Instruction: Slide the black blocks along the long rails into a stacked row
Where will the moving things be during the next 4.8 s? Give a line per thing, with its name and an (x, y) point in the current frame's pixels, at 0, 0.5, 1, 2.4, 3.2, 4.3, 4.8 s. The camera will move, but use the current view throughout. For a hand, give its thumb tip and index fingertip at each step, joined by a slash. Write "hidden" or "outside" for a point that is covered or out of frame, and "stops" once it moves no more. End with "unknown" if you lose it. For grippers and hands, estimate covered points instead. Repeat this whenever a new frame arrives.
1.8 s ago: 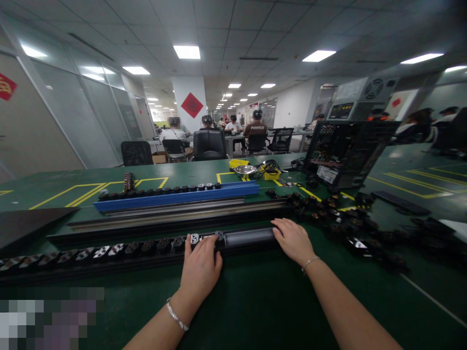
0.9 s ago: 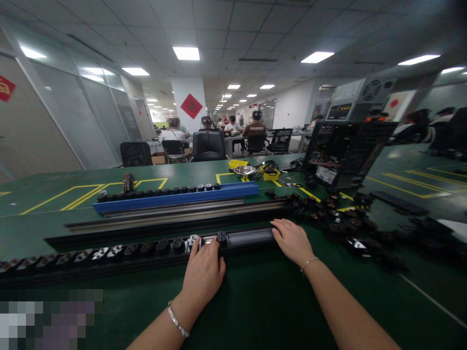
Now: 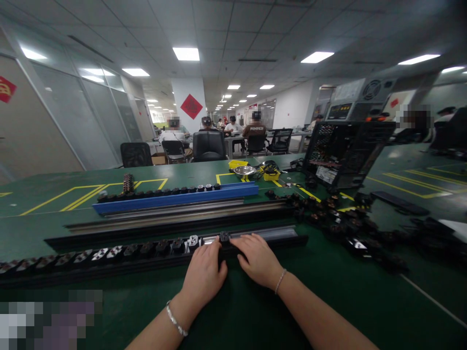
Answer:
black socket block: (224, 237) (225, 237) (226, 238) (233, 237) (237, 236) (243, 236) (245, 236)
right hand: (239, 256)/(229, 243) (240, 256)/(228, 247) (243, 255)/(229, 246) (252, 252)/(236, 245) (257, 251)/(241, 243) (265, 252)/(247, 243) (266, 252)/(249, 242)

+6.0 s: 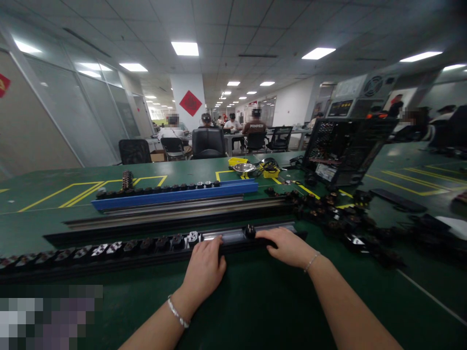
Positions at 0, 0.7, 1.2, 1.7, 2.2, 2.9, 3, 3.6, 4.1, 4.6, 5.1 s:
black socket block: (250, 231) (253, 231) (255, 230) (260, 230) (260, 228) (261, 226) (262, 226) (264, 227) stops
right hand: (270, 248)/(254, 237) (274, 247)/(257, 236) (275, 246)/(258, 235) (278, 243)/(266, 236) (254, 228)/(256, 222) (256, 229)/(259, 219) (256, 229)/(259, 220) (259, 229)/(261, 219) (260, 229)/(261, 227) stops

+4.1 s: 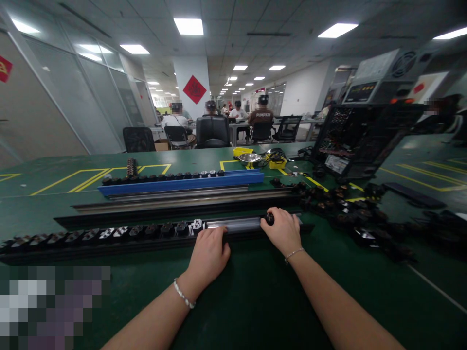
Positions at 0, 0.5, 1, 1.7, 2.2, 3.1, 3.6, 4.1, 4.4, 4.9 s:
black socket block: (269, 218) (270, 218) (272, 217) (274, 217) (275, 217) (280, 216) (282, 216) (283, 216) (287, 216) (288, 215)
right hand: (265, 219)/(267, 218) (265, 219)/(267, 218) (268, 218)/(270, 217) (270, 218)/(271, 218) (271, 218)/(273, 218) (274, 217)/(277, 217) (277, 216)/(279, 215) (278, 216)/(280, 216) (281, 216)/(283, 215) (284, 216)/(285, 215)

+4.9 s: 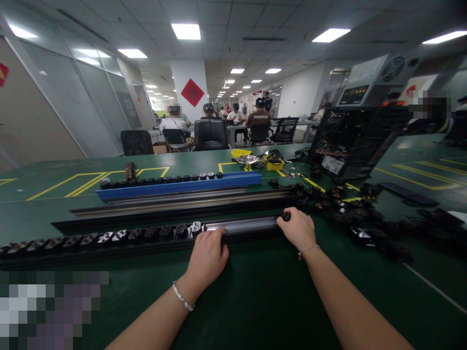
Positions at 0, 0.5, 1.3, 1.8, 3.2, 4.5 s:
black socket block: (286, 216) (288, 215) (294, 215) (297, 214) (302, 214) (304, 214)
right hand: (282, 217)/(283, 216) (283, 217)/(284, 216) (288, 216)/(289, 213) (292, 216)/(292, 212) (296, 216)/(297, 212) (298, 215)/(299, 212)

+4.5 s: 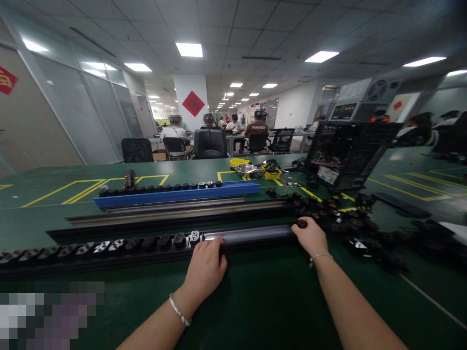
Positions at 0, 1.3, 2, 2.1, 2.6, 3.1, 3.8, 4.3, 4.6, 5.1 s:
black socket block: (301, 224) (304, 223) (305, 224) (305, 224) (324, 225) (319, 224) (321, 215) hidden hidden hidden
left hand: (221, 255)/(225, 242) (221, 255)/(225, 243) (221, 255)/(225, 242) (221, 254)/(225, 242) (221, 254)/(225, 242) (221, 255)/(225, 241) (218, 251)/(223, 242) (217, 246)/(213, 234) (219, 247)/(214, 236) (219, 248)/(217, 236)
right hand: (295, 225)/(297, 222) (297, 224)/(299, 221) (298, 225)/(301, 221) (298, 224)/(300, 221) (316, 227)/(320, 223) (316, 225)/(317, 218) (316, 223)/(322, 210) (312, 218)/(319, 208) (280, 220)/(280, 207) (269, 227)/(266, 220)

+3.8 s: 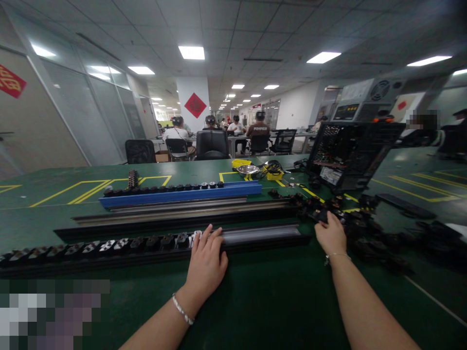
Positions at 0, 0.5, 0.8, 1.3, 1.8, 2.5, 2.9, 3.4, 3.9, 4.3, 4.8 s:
black socket block with shiny white face: (197, 236) (197, 236) (199, 237) (203, 237) (207, 236) (207, 234) (206, 235) (208, 234) (209, 234) stops
left hand: (220, 251)/(225, 242) (220, 246)/(215, 234) (221, 247)/(217, 236) (222, 248)/(219, 235) (220, 249)/(220, 238) (219, 252)/(215, 235) (215, 256)/(216, 234) (215, 256)/(217, 234) (214, 255)/(218, 234) stops
right hand: (319, 224)/(325, 211) (315, 218)/(321, 209) (282, 220)/(282, 207) (271, 227)/(268, 220) stops

